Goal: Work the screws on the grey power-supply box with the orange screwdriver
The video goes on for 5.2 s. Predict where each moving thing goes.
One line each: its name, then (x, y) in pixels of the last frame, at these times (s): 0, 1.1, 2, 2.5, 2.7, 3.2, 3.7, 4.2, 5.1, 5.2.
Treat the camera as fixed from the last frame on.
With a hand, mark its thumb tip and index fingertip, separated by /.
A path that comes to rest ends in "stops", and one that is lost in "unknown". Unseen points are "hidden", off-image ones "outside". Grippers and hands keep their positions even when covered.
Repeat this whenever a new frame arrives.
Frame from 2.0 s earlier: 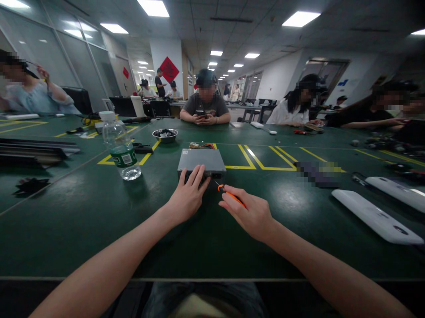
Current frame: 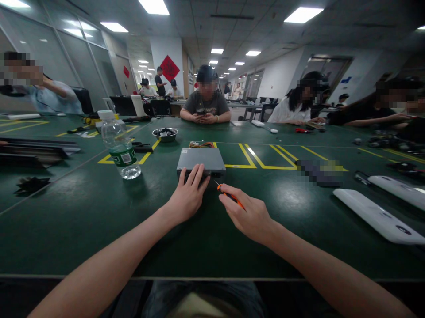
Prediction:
orange and black screwdriver: (228, 194) (225, 198) (228, 189) (227, 191) (228, 193) (245, 186) (244, 186) (243, 187) (243, 186) (239, 189)
right hand: (229, 204)/(219, 197) (227, 208)/(215, 203) (230, 198)/(228, 192) (230, 200)/(227, 195) (231, 201)/(228, 197) (247, 190)/(246, 188) (246, 190)/(245, 188) (246, 191)/(244, 189) (244, 191)/(241, 188) (240, 196)/(235, 194)

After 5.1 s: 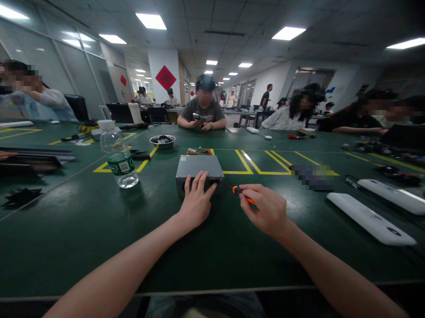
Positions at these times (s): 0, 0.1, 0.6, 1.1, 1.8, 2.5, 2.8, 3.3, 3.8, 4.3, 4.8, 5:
orange and black screwdriver: (241, 193) (237, 196) (235, 207) (238, 201) (231, 212) stops
right hand: (242, 198)/(240, 196) (239, 203)/(234, 201) (232, 219)/(233, 210) (242, 219)/(236, 210) (231, 220)/(228, 214) (229, 203)/(223, 207) (223, 202)/(225, 210) (225, 204)/(227, 209) (226, 204)/(226, 209) (230, 202)/(224, 209) (229, 203)/(222, 209) (227, 205)/(228, 209)

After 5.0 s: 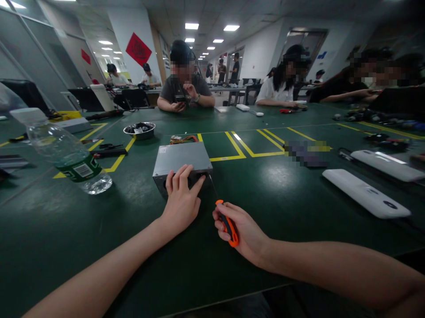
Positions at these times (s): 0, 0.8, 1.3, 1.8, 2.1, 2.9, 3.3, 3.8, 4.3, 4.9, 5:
orange and black screwdriver: (222, 213) (223, 212) (224, 211) (223, 211) (226, 210) (222, 214) (213, 215) (210, 213) (214, 210) (211, 218) (207, 213)
left hand: (193, 194)/(205, 177) (194, 194)/(204, 178) (194, 195)/(204, 178) (195, 195)/(206, 179) (196, 194)/(208, 178) (194, 197)/(207, 181) (190, 200)/(200, 184) (190, 201)/(197, 188) (191, 195)/(195, 186) (196, 188)/(203, 184) (195, 187)/(203, 183)
right hand: (216, 205)/(218, 209) (222, 200)/(214, 208) (222, 199)/(215, 209) (222, 201)/(214, 207) (224, 200)/(219, 210) (221, 202)/(215, 216) (211, 202)/(205, 215) (209, 202)/(203, 214) (208, 218)/(207, 202) (215, 253)/(201, 211) (222, 247)/(199, 237)

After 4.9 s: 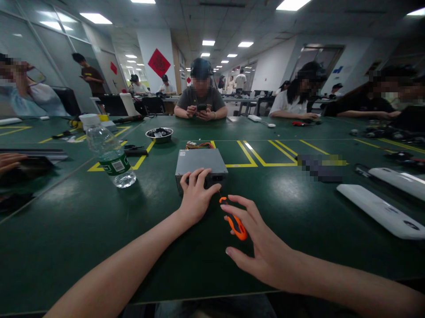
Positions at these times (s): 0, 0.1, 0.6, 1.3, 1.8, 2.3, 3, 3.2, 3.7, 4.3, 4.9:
orange and black screwdriver: (230, 215) (227, 210) (227, 209) (233, 201) (235, 198) (232, 202) (231, 205) (230, 208) (225, 215) (230, 211) (229, 209)
left hand: (214, 189)/(219, 186) (213, 188)/(219, 186) (207, 187)/(211, 172) (205, 188)/(211, 172) (205, 195)/(215, 187) (208, 195)/(220, 181) (201, 193)/(210, 187) (201, 190)/(209, 185) (202, 190)/(209, 185) (202, 192)/(210, 184) (203, 193)/(213, 185)
right hand: (233, 246)/(222, 208) (240, 241)/(220, 229) (225, 225)/(218, 222) (230, 211)/(223, 206) (234, 212)/(229, 211) (233, 214)/(222, 213) (231, 216)/(225, 215) (227, 222)/(220, 221) (221, 229)/(210, 231) (223, 226)/(218, 215) (227, 221)/(220, 215)

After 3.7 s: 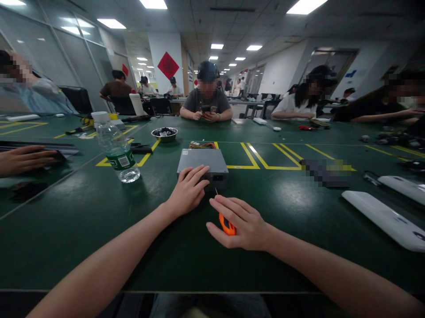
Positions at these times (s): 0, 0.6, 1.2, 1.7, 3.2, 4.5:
orange and black screwdriver: (222, 212) (227, 208) (227, 206) (228, 205) (236, 204) (233, 207)
left hand: (202, 188)/(209, 183) (202, 190)/(210, 183) (203, 191)/(213, 184) (202, 190)/(211, 183) (202, 186)/(212, 181) (207, 192)/(219, 180)
right hand: (218, 226)/(206, 226) (220, 223)/(215, 212) (224, 218)/(217, 212) (226, 218)/(220, 216) (239, 214)/(238, 216) (232, 225)/(220, 217)

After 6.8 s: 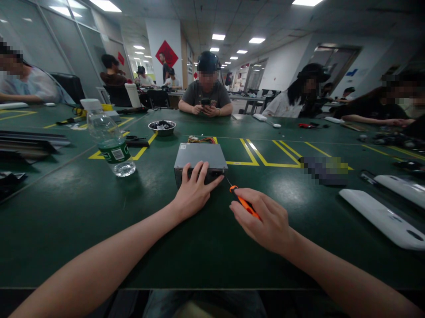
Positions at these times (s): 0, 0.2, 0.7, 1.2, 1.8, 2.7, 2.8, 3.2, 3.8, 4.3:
left hand: (208, 189)/(223, 176) (209, 190)/(224, 176) (211, 191)/(224, 175) (210, 190)/(219, 178) (208, 191)/(219, 177) (213, 193)/(224, 177) (214, 192)/(224, 177) (214, 192)/(224, 177) (213, 193)/(224, 177) (206, 193)/(215, 185)

